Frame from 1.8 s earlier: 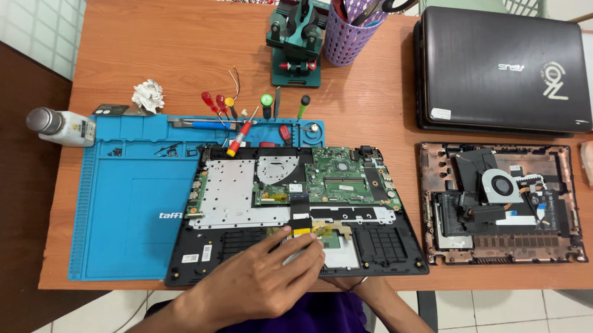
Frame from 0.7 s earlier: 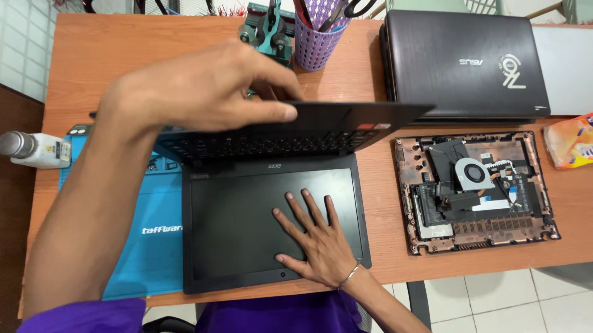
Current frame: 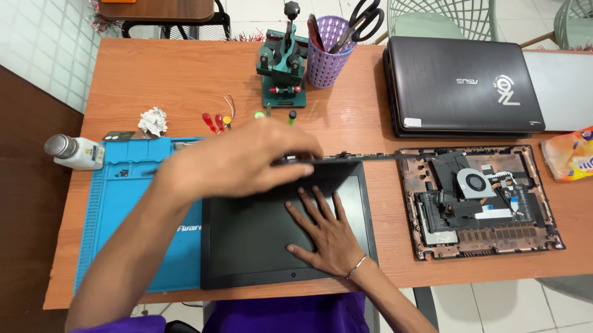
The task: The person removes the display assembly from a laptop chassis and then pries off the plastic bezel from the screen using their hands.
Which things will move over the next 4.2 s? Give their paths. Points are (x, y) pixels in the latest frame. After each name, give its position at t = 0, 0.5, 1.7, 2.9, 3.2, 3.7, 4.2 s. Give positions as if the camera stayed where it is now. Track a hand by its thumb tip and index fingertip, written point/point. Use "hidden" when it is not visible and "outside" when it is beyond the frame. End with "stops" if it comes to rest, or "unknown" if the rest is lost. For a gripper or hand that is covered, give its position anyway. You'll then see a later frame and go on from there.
laptop chassis with exposed motherboard: (292, 161) (284, 209) stops
red screwdriver with yellow cap: (239, 143) (239, 143) (239, 143) (241, 118) (245, 115) stops
left hand: (308, 173)/(316, 156) (286, 264)/(304, 243) (248, 172)/(243, 157) (249, 120)/(240, 119) (254, 117)/(248, 113) (255, 117)/(245, 115) (201, 105)/(195, 107)
right hand: (288, 247)/(289, 202) (345, 244)/(344, 230) (362, 170)/(372, 146) (345, 156)/(346, 144) stops

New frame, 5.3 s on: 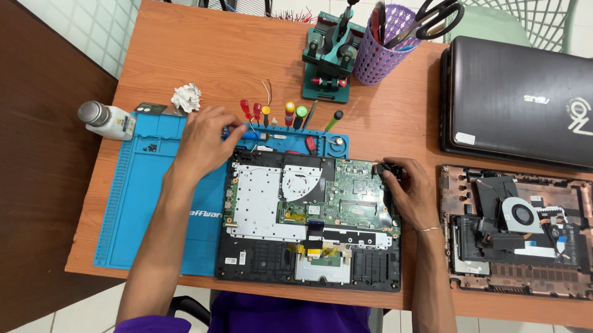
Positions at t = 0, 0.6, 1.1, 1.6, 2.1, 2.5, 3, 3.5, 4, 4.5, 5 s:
red screwdriver with yellow cap: (289, 116) (289, 116) (289, 116) (289, 116) (289, 116) (289, 116) (289, 116) (289, 116) (289, 116) (265, 96) (238, 85)
left hand: (244, 130)/(240, 128) (236, 129)/(230, 132) (236, 205)/(238, 197) (231, 237)/(233, 207) (233, 152)/(233, 145) (236, 149)/(234, 147) (238, 148)/(238, 148) (239, 147)/(237, 149) (236, 148)/(233, 144) (253, 101)/(259, 87) (238, 84)/(237, 78)
right hand: (384, 172)/(387, 158) (384, 172)/(387, 160) (389, 173)/(393, 161) (398, 200)/(405, 180) (402, 167)/(397, 161) (402, 164)/(397, 162) (402, 163)/(395, 161) (402, 162)/(395, 162) (401, 163)/(396, 163) (402, 166)/(395, 163) (352, 171)/(355, 155)

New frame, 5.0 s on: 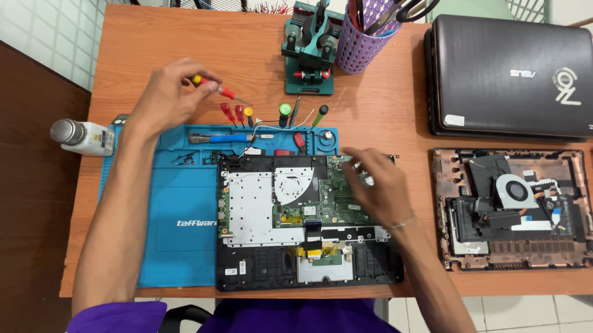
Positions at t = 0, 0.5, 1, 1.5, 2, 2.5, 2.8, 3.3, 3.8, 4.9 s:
red screwdriver with yellow cap: (216, 89) (224, 80) (260, 110) (268, 114) hidden hidden hidden hidden (274, 118) (274, 118)
left hand: (216, 88)/(215, 80) (225, 76)/(219, 67) (264, 104)/(257, 100) (272, 107)/(263, 102) (268, 121)/(265, 113) (268, 119)/(268, 110) (270, 119)/(270, 109) (274, 125)/(272, 108) (231, 145)/(221, 139) (251, 172)/(241, 153)
right hand: (344, 167)/(345, 150) (271, 139)/(267, 119) (280, 164)/(289, 165) (286, 165)/(296, 166) (286, 162)/(291, 160) (287, 161)/(292, 159) (288, 162)/(294, 159) (289, 162)/(292, 159) (315, 170)/(317, 161) (384, 202)/(394, 187)

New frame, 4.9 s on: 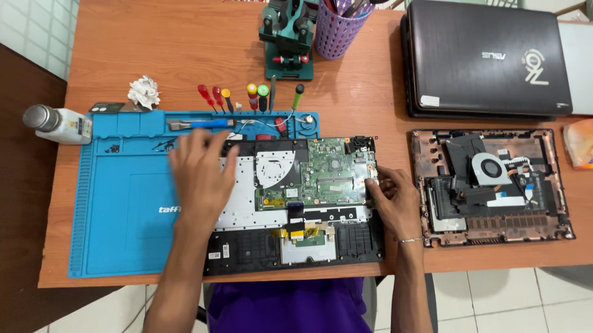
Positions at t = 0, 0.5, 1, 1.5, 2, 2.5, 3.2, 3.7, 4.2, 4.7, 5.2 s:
laptop chassis with exposed motherboard: (292, 205) (292, 205) (292, 205) (292, 205) (292, 204) (294, 204) (300, 205) (294, 210) (289, 219) (287, 213) (284, 207)
left hand: (235, 153)/(223, 135) (195, 145)/(193, 144) (138, 155)/(133, 156) (119, 162)/(124, 159) (200, 210)/(197, 205) (224, 232)/(198, 207) (192, 232)/(192, 214) (196, 237)/(194, 218) (195, 237)/(195, 228) (189, 225)/(189, 222) (188, 217)/(187, 205)
right hand: (366, 182)/(376, 168) (369, 184)/(378, 169) (370, 183)/(378, 169) (370, 184)/(380, 169) (373, 192)/(380, 178) (377, 205)/(384, 190) (393, 204)/(392, 180) (386, 218)/(386, 197) (379, 222)/(379, 200) (381, 217)/(379, 198) (376, 205)/(377, 189)

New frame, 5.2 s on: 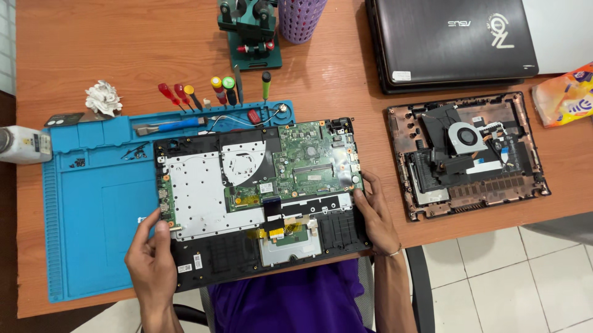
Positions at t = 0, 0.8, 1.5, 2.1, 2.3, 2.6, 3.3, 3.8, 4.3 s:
laptop chassis with exposed motherboard: (262, 202) (270, 198) (307, 191) (388, 173) (418, 167) (443, 161) (451, 151) (457, 154) (475, 156)
left hand: (163, 224)/(162, 212) (169, 215)/(177, 209) (211, 190)/(219, 198) (294, 179)/(297, 184) (340, 172)/(333, 166) (368, 163)/(358, 159) (389, 158)/(371, 154) (397, 155)/(381, 155) (395, 152)/(384, 139)
right hand: (355, 190)/(356, 172) (365, 185)/(361, 170) (408, 180)/(402, 165) (499, 173)/(494, 157) (527, 162)/(519, 148) (541, 151)/(531, 140) (539, 142)/(534, 132) (537, 145)/(535, 134) (557, 146)/(571, 128)

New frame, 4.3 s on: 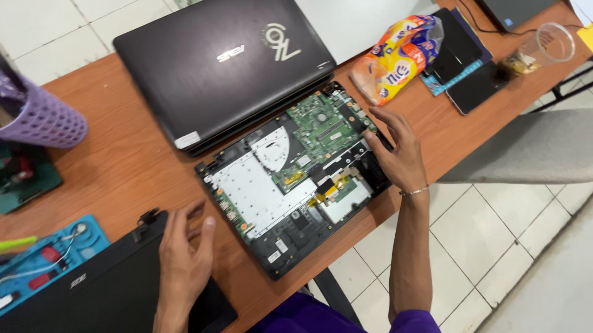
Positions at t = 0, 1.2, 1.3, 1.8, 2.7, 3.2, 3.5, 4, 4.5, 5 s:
black Acer display assembly: (111, 301) (111, 301) (122, 316) (134, 307) (93, 329) (96, 294) (95, 288) outside outside (61, 332)
left hand: (209, 218)/(200, 202) outside outside outside outside outside outside outside outside outside
right hand: (367, 134)/(372, 110) (168, 258)/(168, 226) (170, 257)/(170, 226) (181, 245)/(181, 223) (189, 294)/(157, 282) (150, 299)/(152, 263) (109, 278)/(111, 246) (53, 305)/(55, 282) (129, 331)/(113, 303) (137, 284)/(126, 268)

